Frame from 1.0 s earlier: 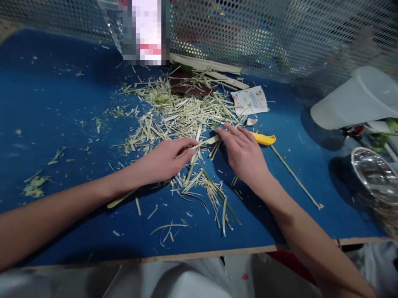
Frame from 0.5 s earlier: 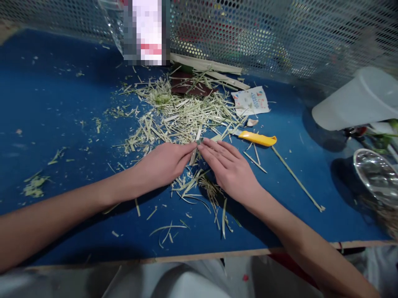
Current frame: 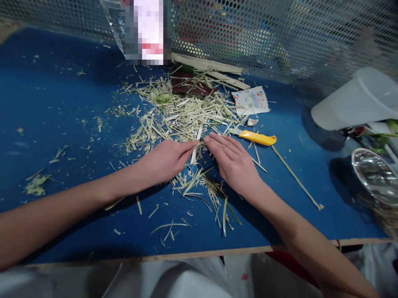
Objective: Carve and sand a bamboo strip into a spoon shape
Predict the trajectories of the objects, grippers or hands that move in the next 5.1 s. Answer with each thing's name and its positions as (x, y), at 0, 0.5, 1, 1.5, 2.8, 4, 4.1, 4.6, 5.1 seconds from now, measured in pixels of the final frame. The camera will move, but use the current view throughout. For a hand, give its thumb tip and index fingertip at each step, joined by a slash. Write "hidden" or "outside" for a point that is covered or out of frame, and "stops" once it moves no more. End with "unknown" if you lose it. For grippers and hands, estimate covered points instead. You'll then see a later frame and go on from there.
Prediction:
small folded sandpaper piece: (206, 137) (212, 134) (211, 133) (210, 132) (202, 139) (203, 138) (215, 131) (216, 134) (203, 143)
right hand: (224, 153)/(204, 138) (225, 151)/(206, 135) (225, 150)/(206, 134) (223, 149)/(206, 133) (222, 152)/(203, 137) (222, 153)/(203, 138) (225, 151)/(207, 134) (230, 150)/(215, 134) (223, 156)/(203, 141)

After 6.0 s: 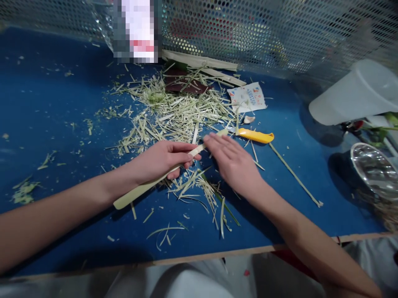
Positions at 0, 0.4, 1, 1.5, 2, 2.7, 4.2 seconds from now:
bamboo spoon strip: (178, 164) (179, 160) (181, 158) (187, 150) (191, 150) (192, 147) (189, 146)
small folded sandpaper piece: (203, 140) (213, 135) (216, 132) (224, 127) (189, 151) (202, 137) (218, 128)
left hand: (195, 158)/(202, 150) (195, 157)/(202, 152) (195, 155)/(202, 150) (185, 163)/(187, 167) (191, 160)/(188, 162) (192, 155)/(191, 158) (191, 157)/(187, 153)
right hand: (220, 156)/(201, 141) (224, 153)/(206, 135) (228, 146)/(211, 131) (233, 139)/(220, 125) (214, 158)/(193, 146) (218, 155)/(197, 140) (231, 143)/(214, 127)

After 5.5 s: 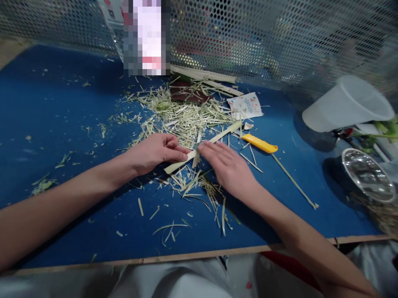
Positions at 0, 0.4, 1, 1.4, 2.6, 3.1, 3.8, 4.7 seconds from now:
bamboo spoon strip: (205, 147) (206, 145) (208, 148) (210, 148) (210, 149) (216, 136) (205, 139) (213, 132)
small folded sandpaper piece: (197, 147) (215, 138) (203, 146) (214, 134) (228, 133) (219, 129) (180, 140) (184, 146)
left hand: (191, 160)/(170, 149) (195, 160)/(172, 150) (196, 162)/(175, 153) (195, 164)/(175, 157) (202, 158)/(189, 152) (195, 151)/(200, 140) (177, 134)/(195, 137) (187, 128)/(200, 132)
right hand: (218, 161)/(198, 147) (224, 157)/(205, 142) (221, 160)/(201, 147) (221, 155)/(202, 144) (232, 140)/(232, 140) (223, 144)/(218, 134) (197, 156)/(186, 144) (192, 155)/(183, 142)

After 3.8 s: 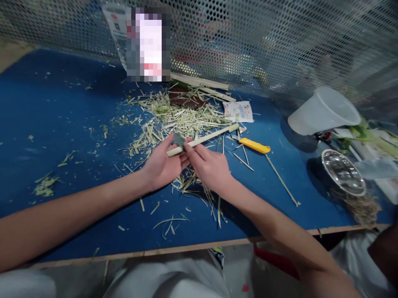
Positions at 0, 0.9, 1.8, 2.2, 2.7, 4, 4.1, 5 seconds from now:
bamboo spoon strip: (202, 140) (209, 133) (214, 129) (211, 130) (210, 130) (210, 137) (211, 136) (209, 132)
small folded sandpaper piece: (179, 141) (183, 146) (208, 128) (205, 127) (188, 132) (182, 141) (194, 139) (202, 128)
left hand: (177, 135)/(193, 138) (186, 129)/(198, 134) (195, 137)/(200, 128) (193, 137)/(197, 128) (191, 138)/(195, 127) (180, 123)/(199, 130) (182, 124)/(200, 131) (190, 138)/(196, 130)
right hand: (194, 155)/(185, 144) (190, 154)/(182, 142) (208, 142)/(203, 130) (207, 145)/(202, 130) (203, 150)/(194, 134) (195, 156)/(183, 140) (204, 148)/(196, 133) (205, 150)/(197, 130)

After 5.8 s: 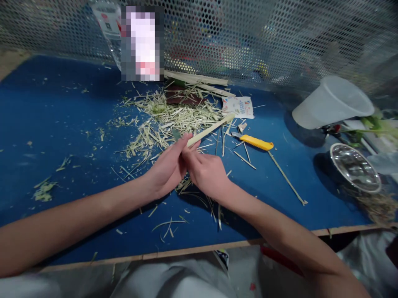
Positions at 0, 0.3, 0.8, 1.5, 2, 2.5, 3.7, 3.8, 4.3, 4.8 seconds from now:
bamboo spoon strip: (208, 132) (211, 133) (202, 130) (206, 124) (213, 140) (201, 91) (241, 111) (238, 110) (241, 112) (245, 108)
small folded sandpaper piece: (178, 137) (186, 150) (182, 134) (189, 129) (209, 134) (205, 129) (195, 134) (208, 125) (224, 117) (232, 110)
left hand: (189, 134)/(195, 132) (190, 140)/(196, 134) (183, 133)/(191, 129) (183, 131)/(192, 125) (204, 150)/(204, 151) (202, 144)/(198, 141) (200, 148)/(192, 165) (200, 147)/(190, 165) (204, 152)/(192, 170) (206, 152)/(193, 171)
right hand: (191, 159)/(180, 145) (192, 156)/(182, 146) (196, 156)/(184, 138) (202, 145)/(194, 129) (214, 140)/(206, 129) (209, 136)/(203, 134) (202, 141)/(209, 150) (214, 131)/(219, 140) (224, 124)/(226, 135) (232, 119)/(232, 132)

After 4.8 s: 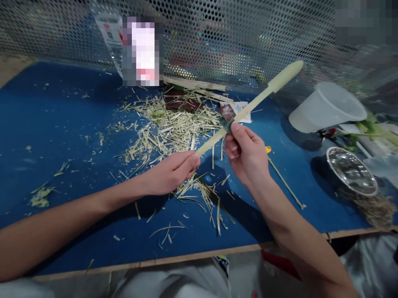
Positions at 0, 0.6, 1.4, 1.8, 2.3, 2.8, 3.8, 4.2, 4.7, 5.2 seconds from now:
bamboo spoon strip: (241, 115) (226, 125) (235, 120) (241, 115) (225, 104) (222, 112) (232, 127) (235, 133) (229, 134) (228, 122)
small folded sandpaper piece: (228, 116) (202, 135) (197, 139) (199, 136) (207, 151) (210, 159) (203, 136) (211, 135) (200, 139) (200, 153)
left hand: (204, 157)/(191, 176) (197, 158)/(186, 173) (194, 158)/(189, 170) (192, 159)/(187, 162) (185, 145)/(179, 154) (183, 143)/(183, 153) (194, 155)/(193, 159) (195, 157)/(187, 168) (195, 156)/(187, 167) (195, 152)/(188, 164)
right hand: (229, 125)/(229, 137) (210, 137)/(214, 149) (207, 141)/(210, 151) (210, 137)/(212, 148) (204, 153)/(199, 146) (206, 161)/(200, 158) (202, 146)/(203, 153) (214, 136)/(217, 153) (202, 144)/(211, 163) (197, 156)/(195, 153)

